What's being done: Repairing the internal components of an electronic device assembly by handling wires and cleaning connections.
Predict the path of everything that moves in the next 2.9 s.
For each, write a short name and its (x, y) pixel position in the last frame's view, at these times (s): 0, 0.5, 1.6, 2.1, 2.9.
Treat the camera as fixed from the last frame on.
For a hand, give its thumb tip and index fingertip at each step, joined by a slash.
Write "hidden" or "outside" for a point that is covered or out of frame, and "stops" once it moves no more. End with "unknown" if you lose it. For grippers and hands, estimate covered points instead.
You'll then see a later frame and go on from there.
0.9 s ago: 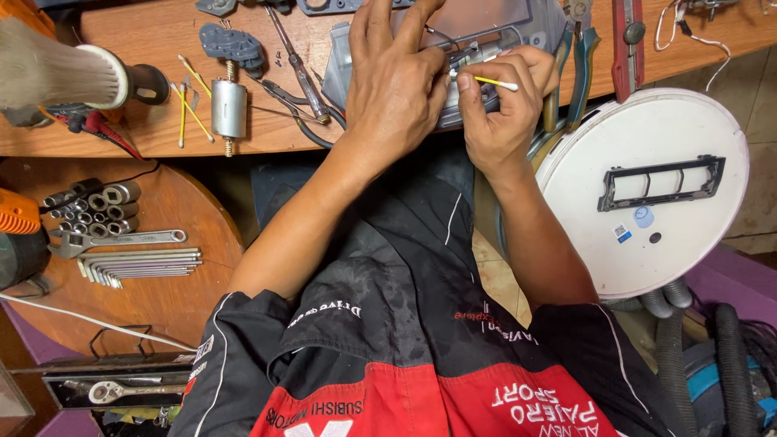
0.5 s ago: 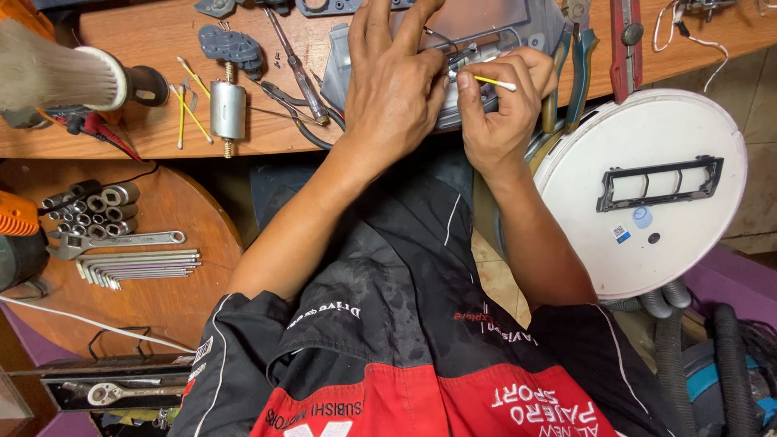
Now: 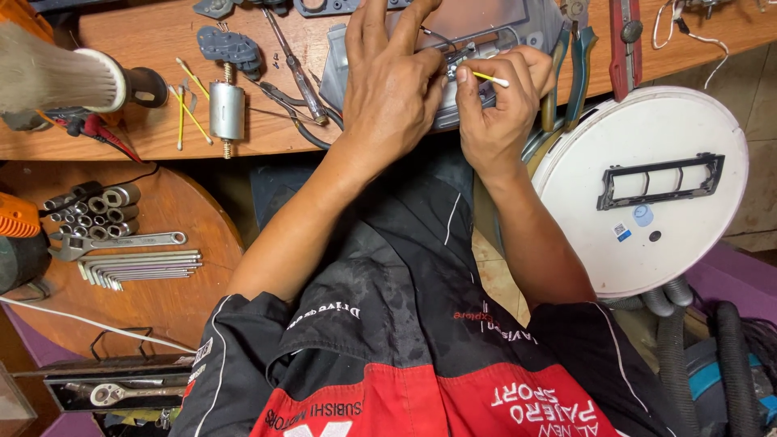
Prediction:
yellow cotton swab: (480, 75) (489, 78) (524, 69) (490, 74) (479, 64)
right hand: (466, 68)/(466, 70) (471, 71)/(467, 71) (510, 60)/(505, 50) (482, 75)/(472, 63) (464, 72)/(465, 72)

